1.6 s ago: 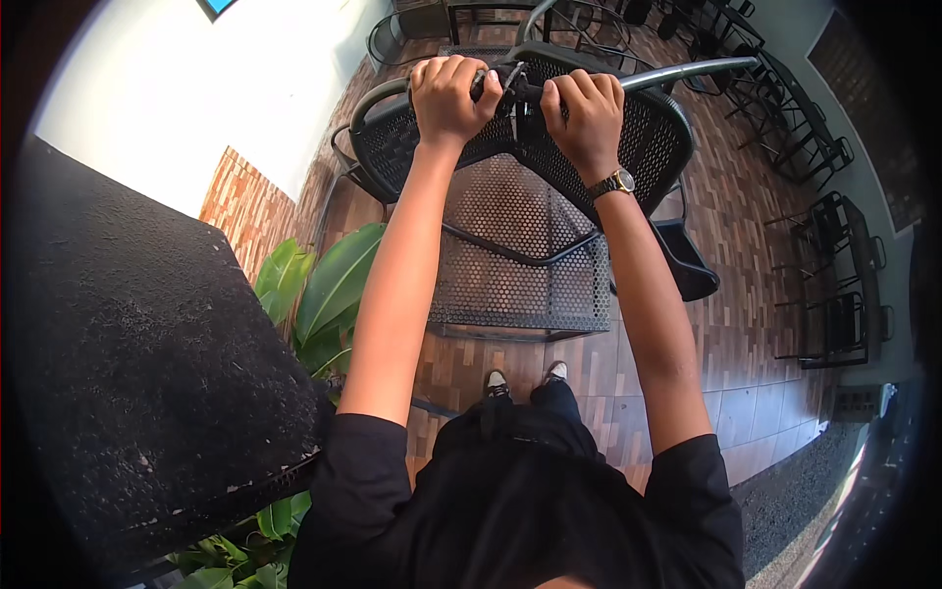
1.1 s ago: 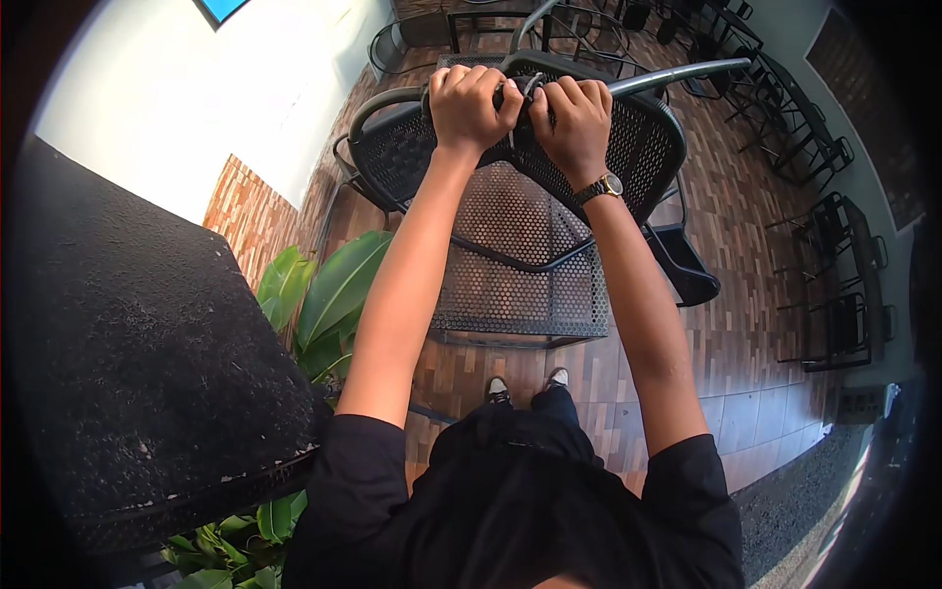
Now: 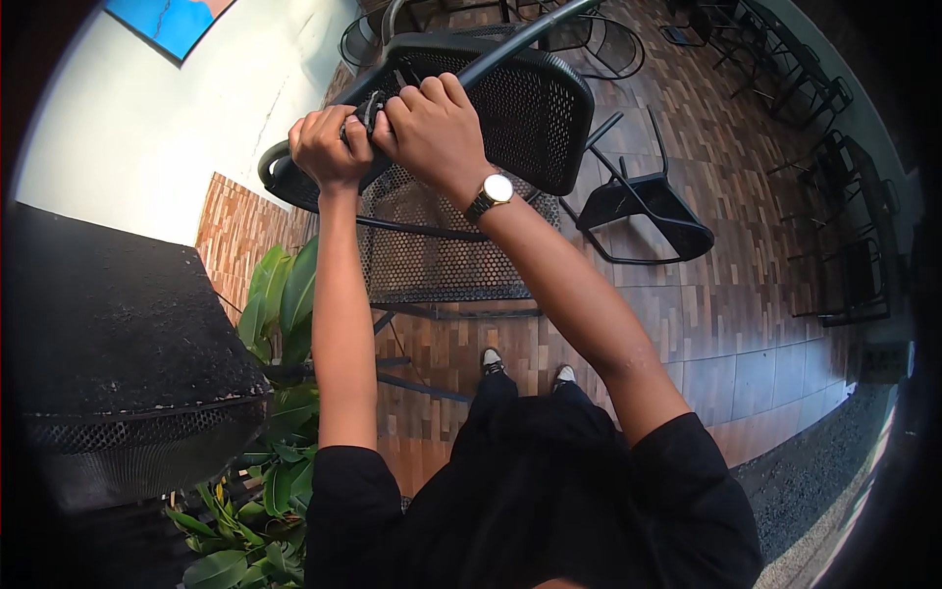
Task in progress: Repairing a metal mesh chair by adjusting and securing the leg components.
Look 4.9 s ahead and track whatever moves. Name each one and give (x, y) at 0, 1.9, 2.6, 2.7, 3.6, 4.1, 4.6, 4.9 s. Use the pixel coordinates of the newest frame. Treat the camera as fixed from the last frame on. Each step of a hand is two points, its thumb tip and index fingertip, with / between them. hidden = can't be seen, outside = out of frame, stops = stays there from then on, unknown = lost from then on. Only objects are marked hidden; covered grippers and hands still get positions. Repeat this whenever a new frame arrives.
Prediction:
dark patterned cloth: (365, 115) (330, 125) (305, 143) (289, 149) (324, 110) (293, 140) (273, 159) (249, 178)
left hand: (354, 115)/(353, 111) (316, 121)/(312, 136) (290, 135)/(287, 143) (275, 144)/(274, 151) (316, 107)/(314, 117) (278, 133)/(280, 143) (256, 155)/(259, 157) (235, 175)/(242, 174)
right hand: (383, 116)/(406, 120) (351, 102)/(365, 103) (340, 102)/(356, 106) (337, 102)/(355, 106) (331, 96)/(345, 97) (319, 106)/(336, 106) (272, 154)/(288, 150) (267, 155)/(281, 152)

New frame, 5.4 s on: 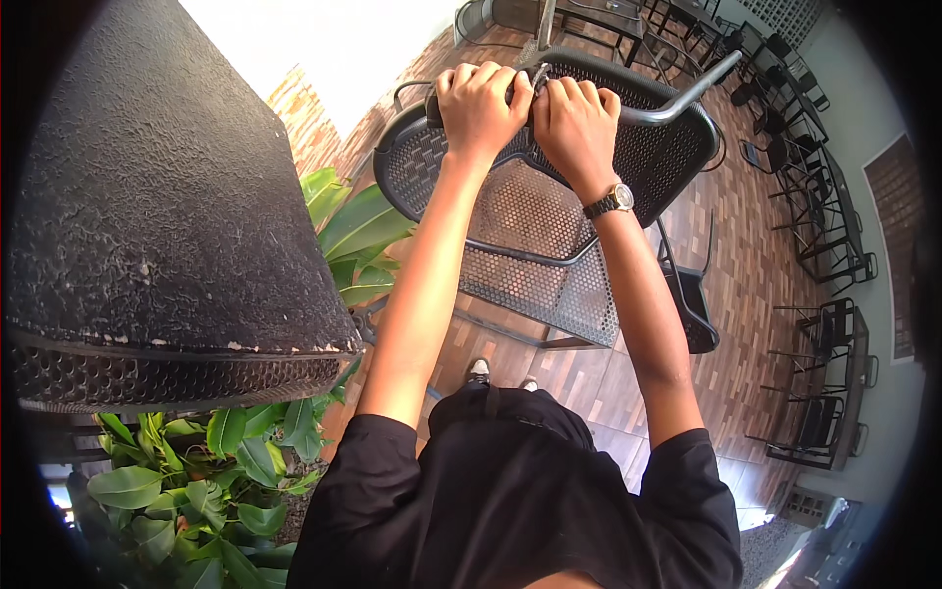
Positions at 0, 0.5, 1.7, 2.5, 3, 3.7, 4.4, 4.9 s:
dark patterned cloth: (524, 88) (550, 94) (451, 142) (455, 142) (446, 146) (448, 145) (444, 143) (470, 136)
left hand: (522, 76)/(508, 81) (546, 85)/(528, 94) (434, 131)/(437, 135) (435, 133)/(437, 132) (427, 136)/(430, 139) (428, 137)/(430, 133) (425, 136)/(430, 134) (448, 127)/(447, 125)
right hand: (541, 94)/(552, 97) (568, 103)/(580, 108) (542, 119)/(558, 122) (484, 128)/(503, 127) (468, 134)/(484, 134) (463, 133)/(482, 134) (464, 131)/(483, 132) (490, 138)/(494, 120)

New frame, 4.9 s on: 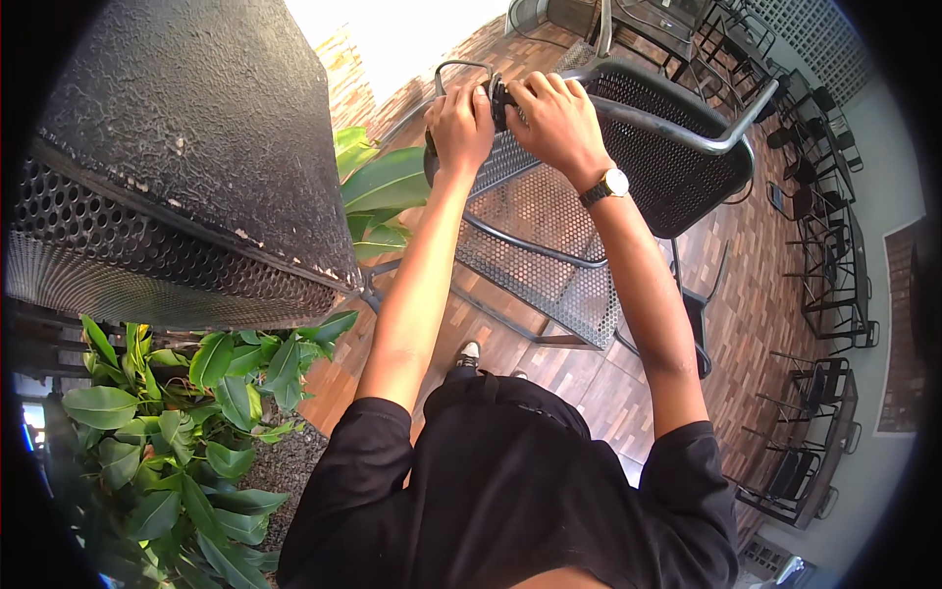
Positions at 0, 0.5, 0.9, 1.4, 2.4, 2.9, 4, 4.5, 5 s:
dark patterned cloth: (496, 103) (596, 100) (592, 100) (644, 126) (688, 139) (676, 133) (795, 190) (800, 179) (766, 155)
left hand: (477, 90)/(476, 90) (589, 86)/(576, 85) (592, 84)/(578, 85) (644, 106)/(627, 103) (688, 124)/(668, 118) (682, 117)/(656, 115) (799, 179)/(794, 187) (771, 179)/(767, 157) (759, 160)/(761, 139)
right hand: (514, 103)/(521, 88) (615, 96)/(625, 106) (665, 124)/(675, 125) (682, 151)/(690, 127) (697, 163)/(712, 137) (698, 160)/(719, 125) (778, 202)/(802, 177) (796, 187)/(806, 173) (765, 162)/(770, 158)

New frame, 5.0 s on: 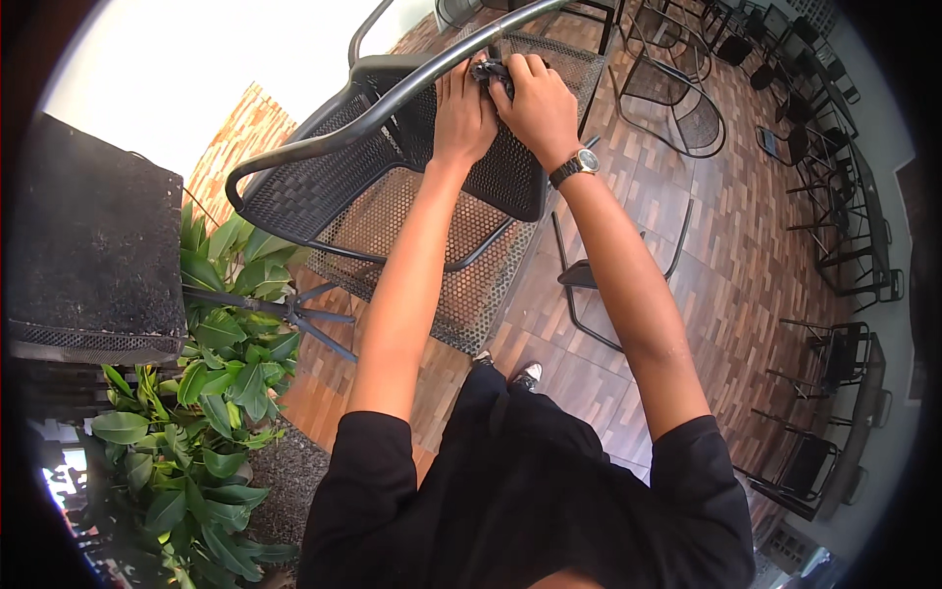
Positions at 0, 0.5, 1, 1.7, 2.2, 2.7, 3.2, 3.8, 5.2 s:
dark patterned cloth: (492, 72) (517, 88) (504, 87) (510, 84) (520, 93) (516, 81) (554, 126) (555, 124) (562, 128)
left hand: (487, 86)/(479, 53) (485, 87)/(469, 47) (476, 67)/(472, 48) (481, 63)/(481, 49) (480, 66)/(482, 53) (486, 64)/(486, 51) (558, 89)/(559, 65) (556, 73)/(548, 70) (563, 75)/(549, 74)
right hand: (493, 83)/(510, 70) (510, 97)/(527, 75) (500, 96)/(516, 74) (511, 93)/(518, 65) (518, 107)/(521, 76) (517, 95)/(520, 69) (542, 124)/(557, 110) (540, 117)/(555, 109) (558, 122)/(563, 120)

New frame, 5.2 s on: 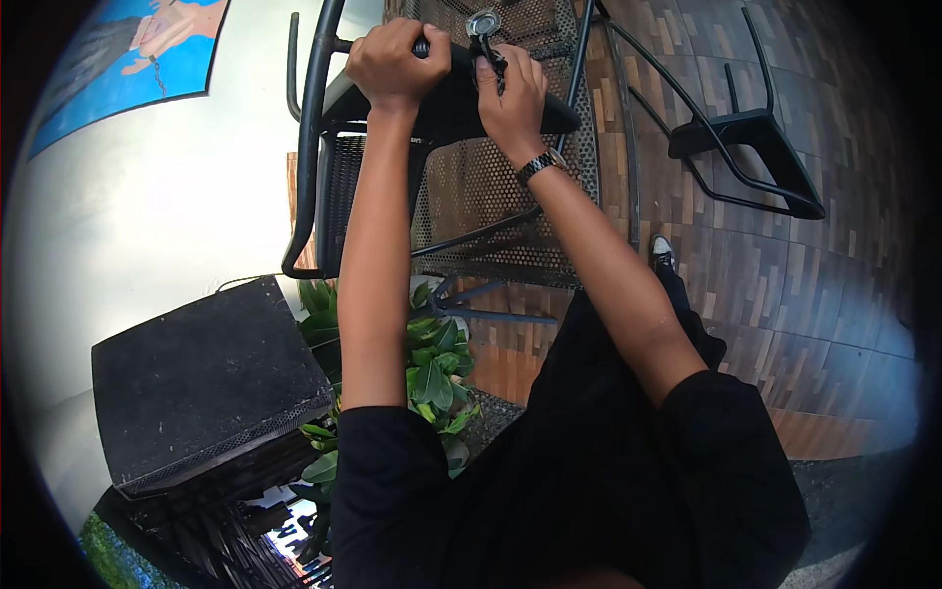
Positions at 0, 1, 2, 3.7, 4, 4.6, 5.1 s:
dark patterned cloth: (493, 62) (559, 162) (764, 297) hidden hidden hidden hidden
left hand: (429, 23)/(420, 32) (467, 67)/(446, 42) (723, 296)/(730, 257) unknown
right hand: (480, 63)/(491, 51) (573, 127)/(579, 136) (761, 301)/(769, 293) unknown

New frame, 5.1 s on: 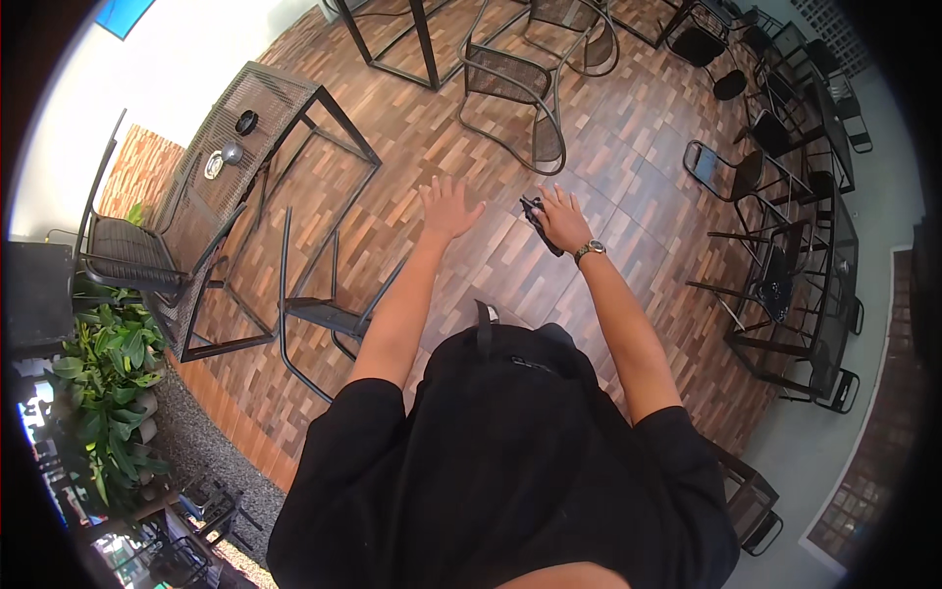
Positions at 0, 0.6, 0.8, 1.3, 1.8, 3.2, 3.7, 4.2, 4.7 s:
dark patterned cloth: (536, 219) (470, 97) (463, 59) (406, 16) outside (237, 10) (215, 23) (197, 32) (187, 49)
left hand: (484, 206)/(462, 178) (436, 101)/(413, 90) (427, 65)/(404, 59) (380, 28)/(361, 28) (311, 11)/(297, 12) (231, 20)/(220, 28) (208, 35)/(198, 45) (191, 41)/(182, 51) (189, 52)/(182, 63)
right hand: (533, 211)/(542, 207) (465, 90)/(468, 85) (457, 52)/(460, 52) (398, 12)/(402, 13) outside (232, 10)/(235, 12) (211, 24)/(212, 27) (190, 34)/(193, 37) (182, 50)/(182, 57)

